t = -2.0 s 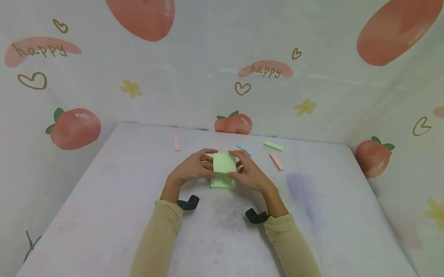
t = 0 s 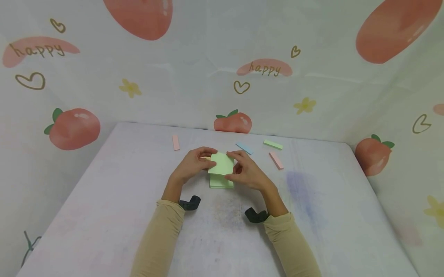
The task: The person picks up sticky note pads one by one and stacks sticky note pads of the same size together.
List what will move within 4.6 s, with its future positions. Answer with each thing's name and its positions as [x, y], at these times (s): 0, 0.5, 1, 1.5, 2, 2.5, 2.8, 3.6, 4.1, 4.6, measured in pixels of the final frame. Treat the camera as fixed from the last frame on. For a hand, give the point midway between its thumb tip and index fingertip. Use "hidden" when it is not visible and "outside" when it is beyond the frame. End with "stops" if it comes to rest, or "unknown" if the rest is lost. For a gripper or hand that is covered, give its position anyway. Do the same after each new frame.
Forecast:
green square sticky note pad: [221, 164] [222, 163] [223, 164] [222, 169] [222, 173] stops
left hand: [215, 158] [214, 159] [212, 154] [212, 170] [211, 175] stops
right hand: [224, 166] [224, 166] [227, 159] [224, 170] [225, 175] [224, 176] stops

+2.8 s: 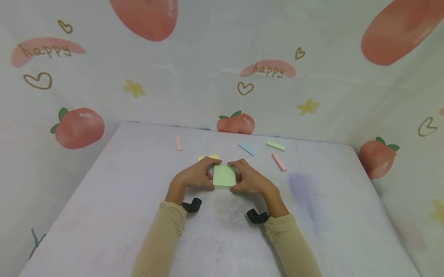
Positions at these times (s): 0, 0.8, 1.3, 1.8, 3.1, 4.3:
left hand: [215, 177] [215, 177] [215, 178] [215, 178] [197, 159] [199, 156]
right hand: [227, 178] [227, 179] [227, 179] [227, 180] [220, 158] [216, 158]

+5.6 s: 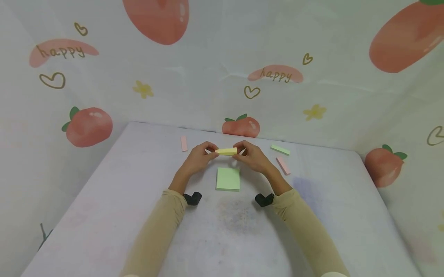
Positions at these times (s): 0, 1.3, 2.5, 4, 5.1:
yellow narrow sticky note pad: [226, 152] [229, 160] stops
blue narrow sticky note pad: hidden hidden [250, 151] [247, 151] [232, 153]
left hand: [216, 152] [219, 160] [219, 160] [219, 160] [223, 155]
right hand: [232, 153] [234, 162] [251, 152] [251, 154] [235, 155]

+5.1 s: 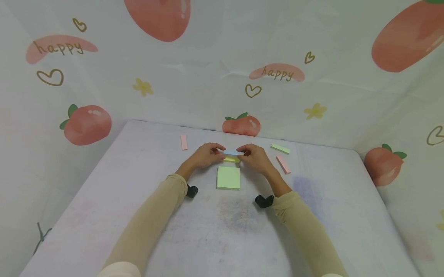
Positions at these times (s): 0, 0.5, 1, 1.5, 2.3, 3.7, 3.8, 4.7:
right hand: [236, 154] [234, 152] [235, 151] [234, 154] [234, 158] [235, 161] [235, 161] [248, 154]

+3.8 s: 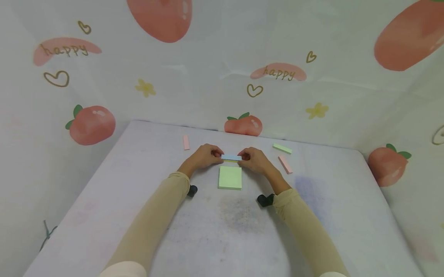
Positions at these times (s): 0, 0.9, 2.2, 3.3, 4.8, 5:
pink narrow sticky note pad: [286, 164] [286, 164] [284, 163] [268, 160] [241, 152] [239, 151]
right hand: [237, 161] [250, 153] [285, 166] [271, 164] [242, 153] [240, 153]

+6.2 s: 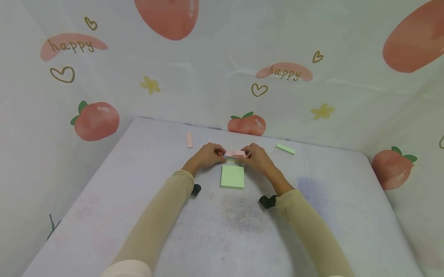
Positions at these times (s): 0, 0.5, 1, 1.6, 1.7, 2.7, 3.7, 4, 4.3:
right hand: [237, 158] [237, 157] [237, 158] [238, 159] [238, 159] [238, 160] [261, 149] [273, 148] [277, 149]

